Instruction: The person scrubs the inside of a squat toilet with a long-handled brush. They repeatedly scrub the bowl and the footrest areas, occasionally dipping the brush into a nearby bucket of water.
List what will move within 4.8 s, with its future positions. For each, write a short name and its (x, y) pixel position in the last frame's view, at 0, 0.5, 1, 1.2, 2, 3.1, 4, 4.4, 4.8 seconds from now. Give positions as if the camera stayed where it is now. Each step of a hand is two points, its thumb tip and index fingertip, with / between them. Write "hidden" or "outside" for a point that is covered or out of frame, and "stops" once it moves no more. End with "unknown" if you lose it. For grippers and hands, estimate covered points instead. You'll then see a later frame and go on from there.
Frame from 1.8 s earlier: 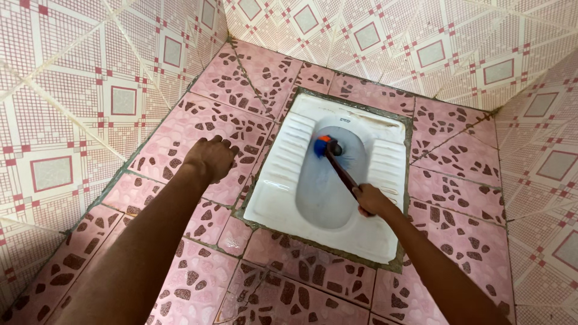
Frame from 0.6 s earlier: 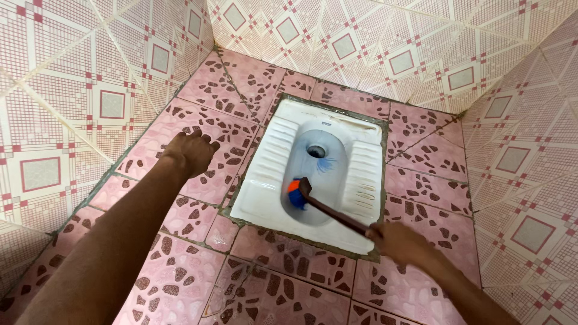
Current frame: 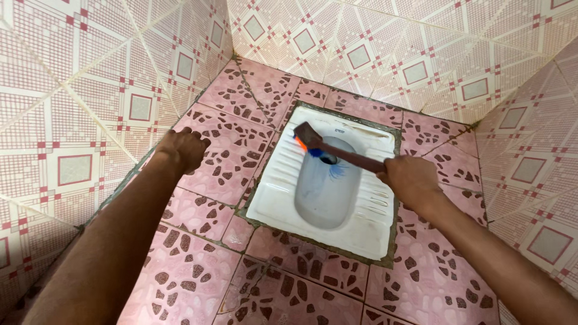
long-handled toilet brush with blue and orange bristles: (343, 155) (318, 159) (331, 110) (336, 110) (341, 111) (383, 125) (350, 128) (344, 178) (346, 148)
left hand: (191, 155)/(201, 146) (196, 151)/(206, 140) (213, 149)/(216, 141) (209, 152)/(214, 145) (215, 146)/(220, 137) (208, 150)/(211, 143) (218, 149)/(223, 139) (223, 148)/(231, 139) (225, 149)/(232, 140)
right hand: (376, 175)/(391, 176) (347, 170)/(318, 146) (357, 123)/(357, 120) (363, 123)/(365, 121) (362, 128)/(364, 128) (408, 140)/(415, 137) (364, 149)/(378, 146) (366, 188)/(365, 202) (358, 161)/(350, 165)

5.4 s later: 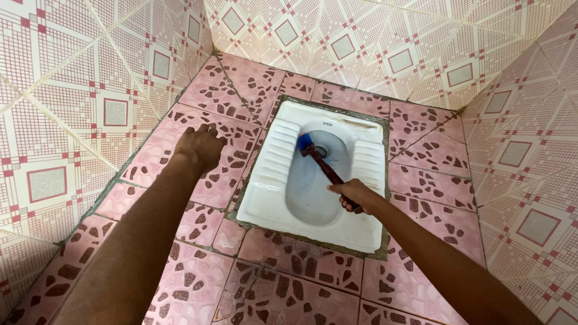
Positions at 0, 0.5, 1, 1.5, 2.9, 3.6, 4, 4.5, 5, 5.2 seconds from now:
long-handled toilet brush with blue and orange bristles: (329, 172) (336, 161) (329, 161) (325, 170) (319, 174) (336, 173) (334, 166) (330, 166) (330, 185) (324, 174)
right hand: (331, 190)/(342, 196) (336, 184)/(338, 184) (329, 186)/(331, 186) (329, 198)/(333, 195) (320, 205)/(325, 202) (335, 201)/(338, 196) (331, 191)/(335, 191) (314, 186)/(318, 188) (318, 218)/(328, 215) (317, 208)/(324, 204)

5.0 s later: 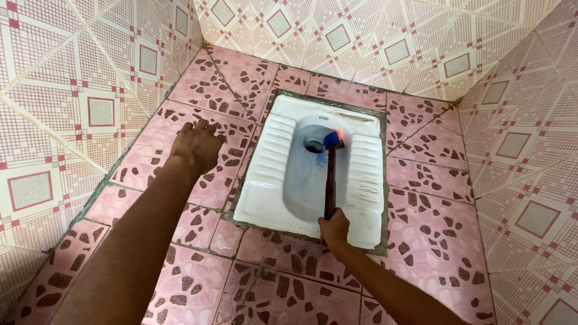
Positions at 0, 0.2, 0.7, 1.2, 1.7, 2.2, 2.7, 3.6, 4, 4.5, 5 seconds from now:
long-handled toilet brush with blue and orange bristles: (331, 183) (324, 172) (333, 182) (317, 173) (339, 158) (351, 143) (323, 188) (315, 177) (315, 171) (306, 164) (303, 166)
left hand: (210, 149)/(218, 143) (209, 152)/(215, 146) (207, 151)/(211, 145) (198, 152)/(204, 144) (203, 166)/(205, 156) (209, 177)/(216, 166) (233, 167)/(237, 161) (249, 132)/(262, 131) (285, 109)/(291, 108) (266, 103)/(272, 102) (222, 102)/(230, 98)
right hand: (320, 217)/(329, 214) (318, 207)/(325, 203) (323, 216)/(329, 213) (312, 208)/(318, 207) (329, 176)/(334, 177) (330, 154)/(331, 157) (304, 215)/(308, 218) (290, 187)/(294, 195) (298, 189)/(298, 194) (291, 189)/(289, 191) (287, 184)/(290, 189)

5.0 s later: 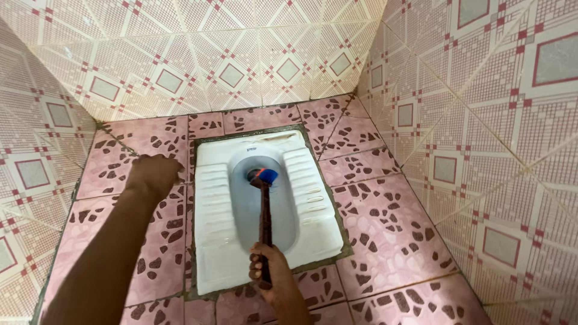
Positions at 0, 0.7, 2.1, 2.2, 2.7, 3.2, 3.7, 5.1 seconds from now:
long-handled toilet brush with blue and orange bristles: (266, 221) (241, 202) (231, 217) (231, 218) (270, 235) (283, 236) (290, 217) (288, 213)
left hand: (168, 182)/(176, 174) (179, 191)/(187, 187) (200, 188)/(209, 183) (199, 189)/(210, 184) (196, 193)/(206, 188) (218, 195)/(225, 191) (197, 197)/(206, 192) (187, 198)/(197, 193)
right hand: (255, 245)/(259, 248) (233, 232)/(241, 231) (224, 255)/(232, 252) (226, 258)/(233, 254) (277, 258)/(277, 271) (299, 253)/(298, 243) (314, 224)/(314, 223) (306, 226)/(303, 221)

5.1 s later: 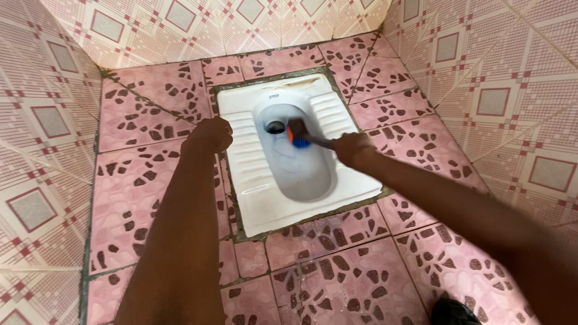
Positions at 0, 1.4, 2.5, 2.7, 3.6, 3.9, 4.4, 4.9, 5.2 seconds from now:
long-handled toilet brush with blue and orange bristles: (321, 142) (320, 172) (340, 185) (335, 163) (335, 149) (329, 155) (323, 161) (315, 173) (308, 174)
left hand: (223, 142)/(229, 137) (218, 137)/(223, 135) (207, 135)/(210, 133) (210, 133)/(213, 130) (208, 134)/(210, 130) (207, 134)/(208, 127) (210, 135)/(211, 124) (234, 129)/(236, 123) (285, 153)/(280, 164)
right hand: (342, 150)/(336, 147) (356, 185)/(346, 174) (381, 192)/(350, 185) (372, 167)/(361, 165) (359, 137)/(377, 126) (360, 148)/(363, 143) (352, 178)/(345, 162) (330, 184)/(329, 186) (311, 195)/(321, 187)

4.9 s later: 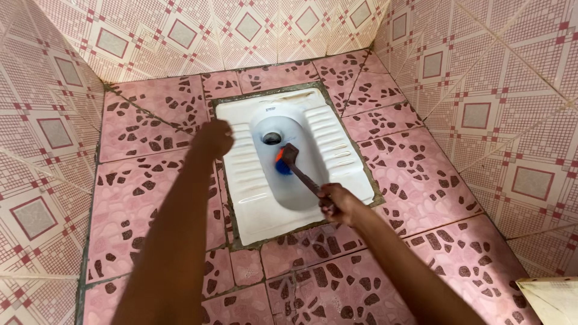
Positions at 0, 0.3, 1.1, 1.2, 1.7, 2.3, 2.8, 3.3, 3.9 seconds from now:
long-handled toilet brush with blue and orange bristles: (305, 181) (298, 182) (279, 165) (277, 164) (280, 170) (303, 170) (299, 157) (300, 161) (286, 181)
left hand: (227, 139)/(229, 134) (276, 162)/(271, 172) (277, 179)/(275, 189) (275, 173)/(272, 185) (278, 184)/(269, 192) (305, 181)/(306, 195) (260, 167)/(263, 160) (237, 159)/(240, 153) (239, 159)/(241, 153)
right hand: (320, 191)/(319, 193) (301, 201)/(311, 194) (331, 191)/(339, 176) (337, 188)/(342, 178) (341, 185)/(337, 177) (313, 183)/(303, 197) (299, 174)/(299, 184) (306, 183)/(301, 186) (293, 202)/(288, 204)

